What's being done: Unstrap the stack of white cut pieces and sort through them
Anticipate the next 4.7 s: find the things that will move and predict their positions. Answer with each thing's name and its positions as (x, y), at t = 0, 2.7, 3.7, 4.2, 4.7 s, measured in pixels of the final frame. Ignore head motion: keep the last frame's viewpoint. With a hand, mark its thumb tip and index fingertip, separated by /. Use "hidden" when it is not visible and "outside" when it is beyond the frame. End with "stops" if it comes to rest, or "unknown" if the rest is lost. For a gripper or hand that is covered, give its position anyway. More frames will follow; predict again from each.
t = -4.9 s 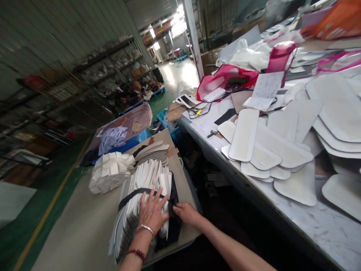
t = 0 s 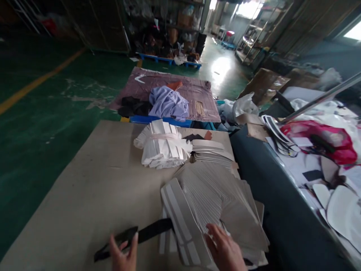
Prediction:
large stack of white cut pieces: (212, 211) (204, 211) (206, 214) (207, 213) (210, 211)
thin bunch of white cut pieces: hidden (156, 224) (164, 227) stops
left hand: (145, 235)/(123, 230) (153, 231)/(153, 247) (167, 228)/(167, 243) (164, 231)/(167, 237) (161, 230)/(161, 242)
right hand: (210, 234)/(208, 229) (176, 234)/(180, 219) (184, 232)/(182, 218) (177, 232)/(176, 239) (186, 233)/(184, 223)

